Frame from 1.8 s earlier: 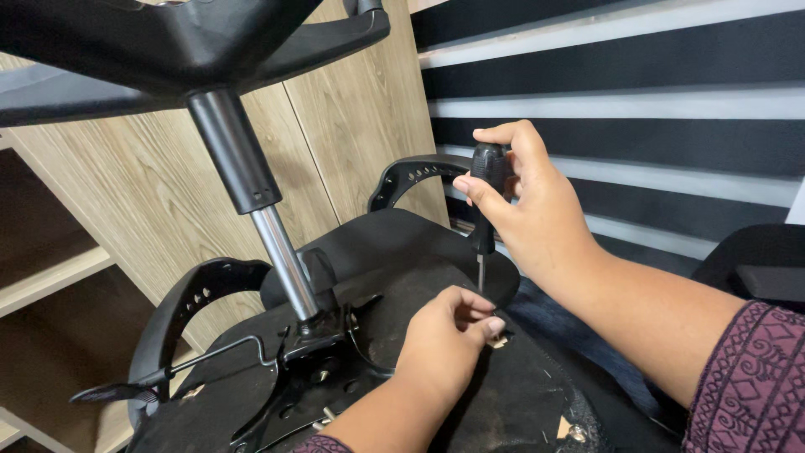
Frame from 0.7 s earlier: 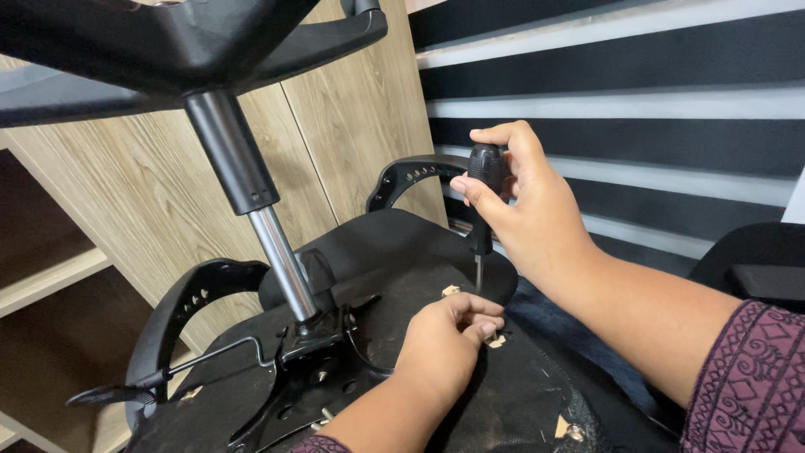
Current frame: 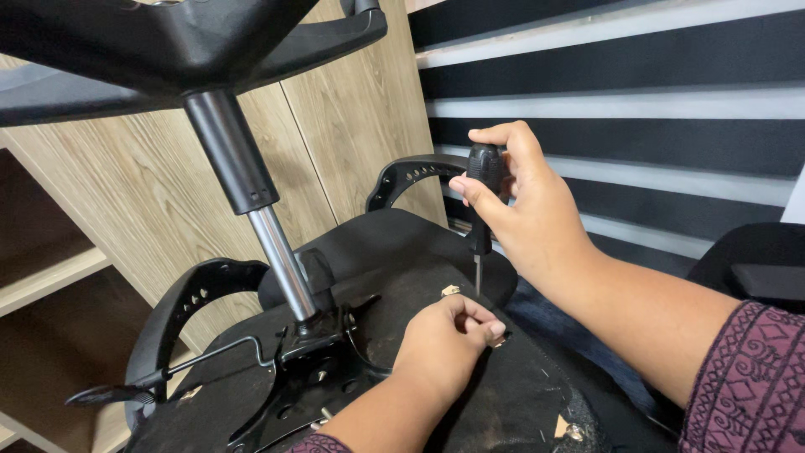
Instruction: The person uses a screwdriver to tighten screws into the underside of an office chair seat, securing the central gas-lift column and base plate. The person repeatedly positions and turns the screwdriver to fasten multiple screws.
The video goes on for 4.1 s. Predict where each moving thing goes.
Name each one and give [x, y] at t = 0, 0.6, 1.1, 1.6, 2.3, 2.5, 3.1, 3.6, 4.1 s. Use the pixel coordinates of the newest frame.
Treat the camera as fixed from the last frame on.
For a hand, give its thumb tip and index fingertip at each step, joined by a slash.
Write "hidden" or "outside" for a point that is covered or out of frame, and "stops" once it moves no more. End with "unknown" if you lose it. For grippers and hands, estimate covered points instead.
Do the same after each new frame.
left hand: [493, 333]/[488, 333] [496, 324]/[509, 320] [511, 328]/[477, 334] [502, 325]/[510, 311] [509, 328]/[505, 330] [505, 317]/[515, 310] [501, 330]/[502, 319] [502, 330]/[511, 322] [517, 328]/[507, 327]
right hand: [457, 185]/[476, 142] [457, 185]/[476, 142] [471, 178]/[492, 138] [469, 180]/[493, 142] [465, 190]/[492, 137] [461, 205]/[490, 135] [455, 233]/[468, 128] [454, 239]/[461, 128] [458, 236]/[469, 127]

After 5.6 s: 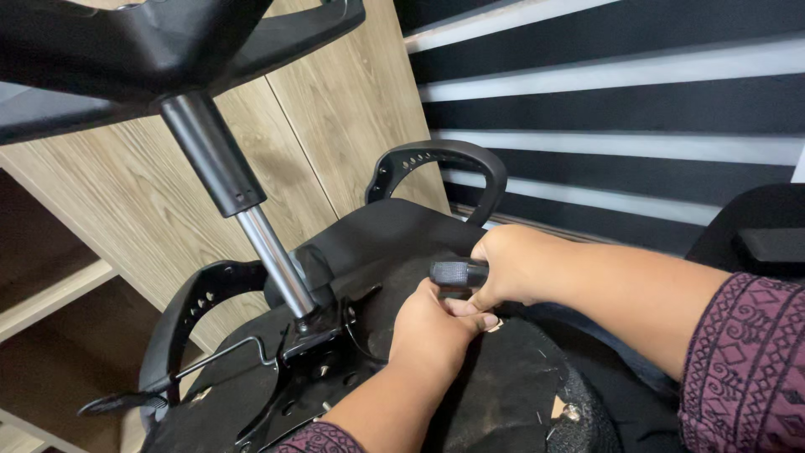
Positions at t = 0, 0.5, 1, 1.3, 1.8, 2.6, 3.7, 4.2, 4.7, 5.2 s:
left hand: [491, 324]/[467, 295] [493, 320]/[471, 296] [493, 316]/[488, 295] [497, 322]/[471, 300] [491, 323]/[477, 298] [491, 324]/[473, 300] [491, 323]/[473, 292] [487, 324]/[481, 300] [492, 324]/[469, 292] [489, 321]/[467, 294]
right hand: [474, 313]/[483, 291] [463, 309]/[489, 295] [467, 311]/[486, 298] [479, 313]/[484, 299] [464, 316]/[483, 301] [477, 313]/[488, 309] [483, 310]/[480, 296] [464, 313]/[471, 297] [484, 313]/[486, 290] [470, 307]/[475, 289]

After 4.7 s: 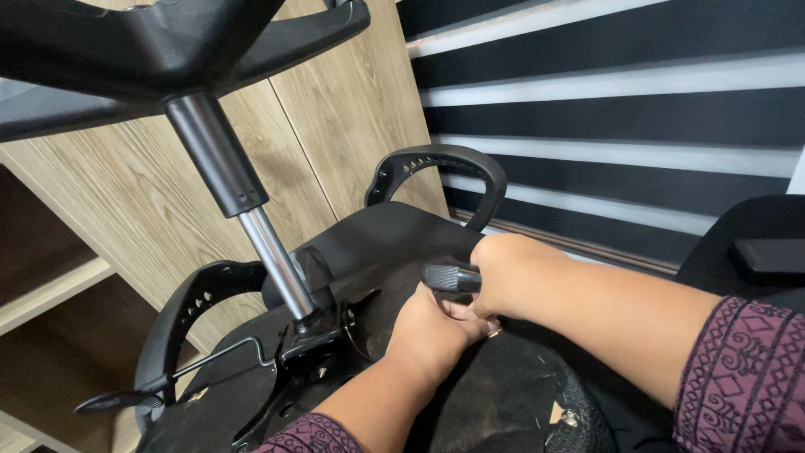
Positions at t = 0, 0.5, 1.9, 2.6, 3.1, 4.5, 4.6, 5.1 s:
black-handled screwdriver: [464, 279] [463, 277] [475, 286] [469, 281] [480, 194] [551, 203] [576, 205] [642, 243]
silver screw: hidden hidden hidden hidden [468, 322] [361, 394] [363, 398] [369, 400]
left hand: [493, 329]/[471, 296] [490, 326]/[469, 298] [496, 328]/[471, 291] [491, 323]/[481, 300] [462, 335]/[461, 314] [371, 409]/[372, 384] [374, 410]/[375, 383] [386, 381]/[381, 360]
right hand: [486, 318]/[487, 295] [471, 311]/[477, 294] [481, 322]/[506, 306] [485, 317]/[487, 301] [456, 204]/[478, 224] [520, 169]/[526, 186] [547, 181]/[546, 209] [604, 202]/[617, 239]

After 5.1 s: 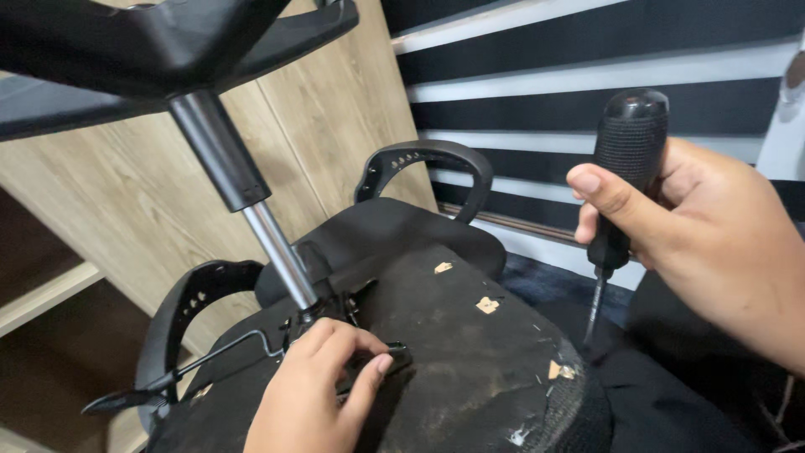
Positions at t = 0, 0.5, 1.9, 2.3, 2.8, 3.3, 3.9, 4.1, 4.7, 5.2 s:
black-handled screwdriver: [616, 214] [615, 228] [612, 213] [563, 214] [548, 214] [539, 218] [538, 223] [535, 222] [521, 228] [529, 223]
left hand: [384, 368]/[377, 348] [554, 388]/[573, 349] [586, 368]/[570, 346] [581, 366]/[556, 361] [571, 366]/[547, 359] [568, 378]/[549, 360] [566, 384]/[548, 370] [567, 382]/[548, 372] [561, 377]/[546, 365] [561, 381]/[545, 362]
right hand: [580, 178]/[594, 213] [572, 195]/[596, 226] [570, 175]/[585, 208] [536, 217]/[536, 169] [541, 231]/[546, 153] [534, 250]/[535, 159] [532, 251]/[529, 165] [536, 254]/[530, 167] [522, 261]/[514, 174] [523, 258]/[523, 161]

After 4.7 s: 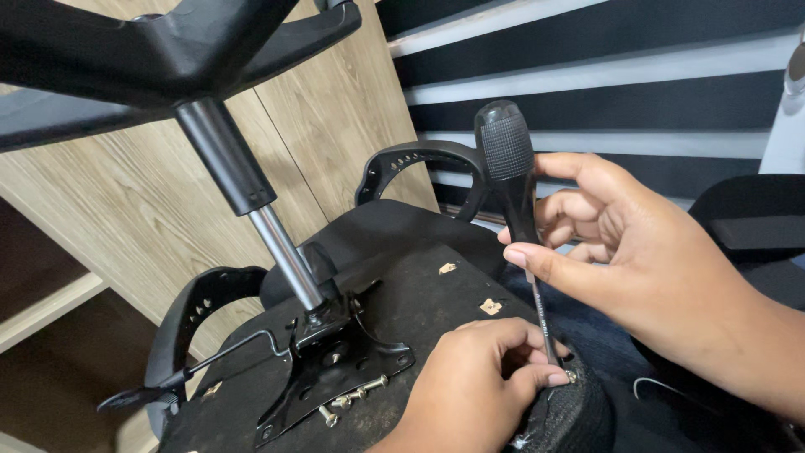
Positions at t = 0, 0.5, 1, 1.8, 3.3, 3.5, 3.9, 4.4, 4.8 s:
left hand: [563, 375]/[548, 364] [563, 379]/[547, 361] [566, 371]/[551, 359] [575, 367]/[562, 355] [563, 375]/[549, 362] [563, 381]/[554, 370] [573, 383]/[555, 371] [576, 384]/[525, 372] [573, 381]/[548, 369]
right hand: [523, 259]/[514, 172] [525, 256]/[523, 160] [520, 253]/[554, 95] [526, 245]/[529, 116] [454, 203]/[474, 127] [461, 185]/[502, 128] [493, 147]/[499, 105] [526, 120]/[519, 92] [486, 239]/[483, 98]

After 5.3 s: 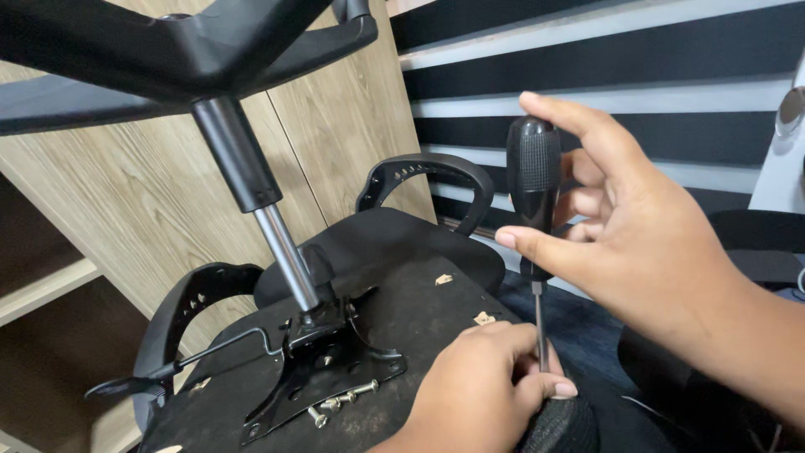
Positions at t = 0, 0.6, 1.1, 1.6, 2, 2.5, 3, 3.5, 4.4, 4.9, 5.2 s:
black-handled screwdriver: [536, 237] [529, 234] [534, 233] [535, 233] [519, 242] [530, 243] [516, 256] [542, 248] stops
left hand: [570, 392]/[546, 376] [581, 391]/[561, 377] [578, 399]/[565, 377] [585, 397]/[568, 386] [576, 389]/[563, 374] [577, 396]/[570, 382] [582, 395]/[565, 390] [589, 400]/[551, 394] [573, 401]/[568, 396] [582, 402]/[554, 392] [585, 400]/[560, 386]
right hand: [512, 244]/[526, 109] [506, 239]/[542, 95] [510, 232]/[537, 108] [511, 228]/[532, 109] [494, 245]/[510, 119] [512, 244]/[519, 120] [467, 235]/[488, 148] [517, 168]/[522, 135] [496, 190]/[524, 134] [503, 185]/[527, 134] [516, 156]/[504, 130]

